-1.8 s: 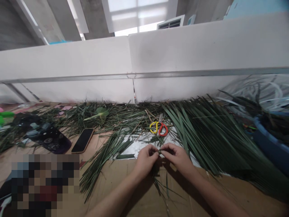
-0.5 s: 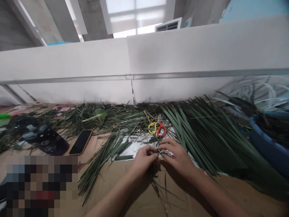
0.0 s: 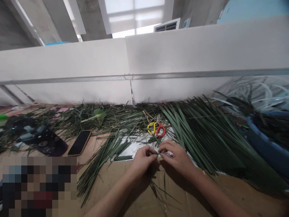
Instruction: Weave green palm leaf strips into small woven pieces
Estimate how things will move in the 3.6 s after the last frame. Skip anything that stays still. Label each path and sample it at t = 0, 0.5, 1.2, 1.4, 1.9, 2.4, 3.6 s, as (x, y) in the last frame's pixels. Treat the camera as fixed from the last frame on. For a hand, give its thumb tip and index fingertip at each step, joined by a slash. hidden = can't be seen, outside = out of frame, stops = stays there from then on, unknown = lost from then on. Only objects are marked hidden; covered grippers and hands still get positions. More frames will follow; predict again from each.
left hand: (160, 157)/(156, 154) (158, 154)/(155, 152) (160, 153)/(156, 155) (160, 152)/(156, 155) (155, 149)/(155, 142) (153, 146)/(152, 137) (156, 153)/(153, 142)
right hand: (163, 153)/(159, 154) (162, 152)/(158, 149) (162, 149)/(161, 152) (162, 149)/(161, 150) (158, 151)/(160, 152) (156, 153)/(157, 155) (158, 150)/(162, 155)

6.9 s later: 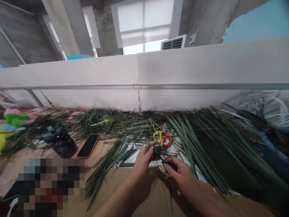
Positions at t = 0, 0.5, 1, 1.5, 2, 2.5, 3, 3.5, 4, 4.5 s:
small woven green palm leaf piece: (159, 153) (159, 155) (159, 153) (161, 154) (160, 153) (164, 159) (165, 160) (166, 160) (161, 163) (163, 163)
left hand: (154, 147)/(157, 145) (157, 151)/(154, 150) (157, 151)/(152, 150) (158, 151)/(155, 150) (159, 151)/(155, 146) (163, 156)/(161, 149) (166, 158)/(162, 151) (167, 163)/(166, 153) (162, 154)/(158, 155) (164, 158)/(162, 155)
right hand: (165, 164)/(163, 166) (164, 163)/(162, 165) (164, 166)/(163, 168) (163, 163)/(165, 166) (163, 169)/(159, 169) (167, 157)/(164, 149) (167, 159)/(165, 155) (171, 154)/(170, 157) (167, 160)/(166, 162) (167, 160)/(166, 161)

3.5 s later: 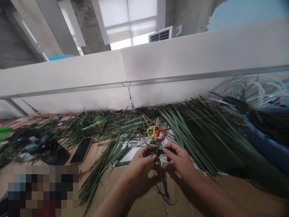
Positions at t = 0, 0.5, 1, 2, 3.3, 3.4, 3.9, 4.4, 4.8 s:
left hand: (158, 158)/(157, 148) (154, 150)/(151, 151) (156, 154)/(155, 150) (159, 156)/(156, 150) (157, 154)/(154, 146) (157, 154)/(153, 143) (158, 154)/(154, 143) (159, 154)/(155, 148) (157, 153)/(154, 149)
right hand: (162, 148)/(163, 151) (160, 154)/(159, 157) (159, 154)/(159, 156) (165, 156)/(161, 157) (162, 154)/(158, 149) (162, 154)/(158, 149) (161, 152)/(161, 153) (161, 151)/(161, 151) (164, 149)/(162, 150)

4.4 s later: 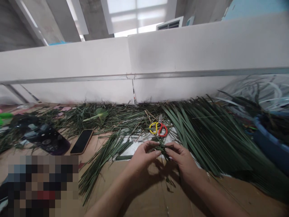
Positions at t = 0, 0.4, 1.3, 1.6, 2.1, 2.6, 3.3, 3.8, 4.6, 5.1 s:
left hand: (162, 151)/(158, 144) (160, 149)/(157, 146) (163, 157)/(160, 148) (164, 158)/(161, 148) (163, 155)/(159, 144) (161, 153)/(156, 145) (163, 159)/(159, 150) (161, 150)/(160, 149) (163, 153)/(159, 149) (163, 153)/(161, 148)
right hand: (164, 148)/(164, 148) (168, 146)/(165, 147) (163, 148)/(164, 150) (163, 147)/(164, 150) (164, 147)/(163, 148) (166, 144)/(164, 150) (162, 150)/(161, 148) (161, 150)/(162, 153) stops

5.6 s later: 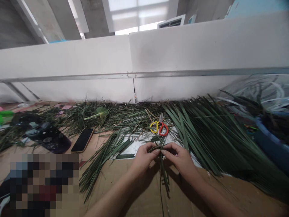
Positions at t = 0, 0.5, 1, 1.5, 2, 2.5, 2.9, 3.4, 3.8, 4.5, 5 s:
left hand: (163, 151)/(159, 150) (160, 148)/(157, 146) (161, 151)/(157, 150) (160, 150)/(158, 142) (160, 148)/(156, 147) (159, 149)/(156, 148) stops

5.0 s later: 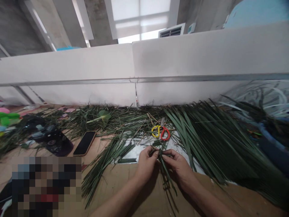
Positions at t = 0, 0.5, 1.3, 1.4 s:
left hand: (162, 151)/(160, 154) (162, 152)/(158, 155) (165, 154)/(162, 149) (165, 156)/(162, 148)
right hand: (161, 155)/(162, 154) (163, 154)/(163, 152) (164, 152)/(164, 149) (164, 153)/(164, 148)

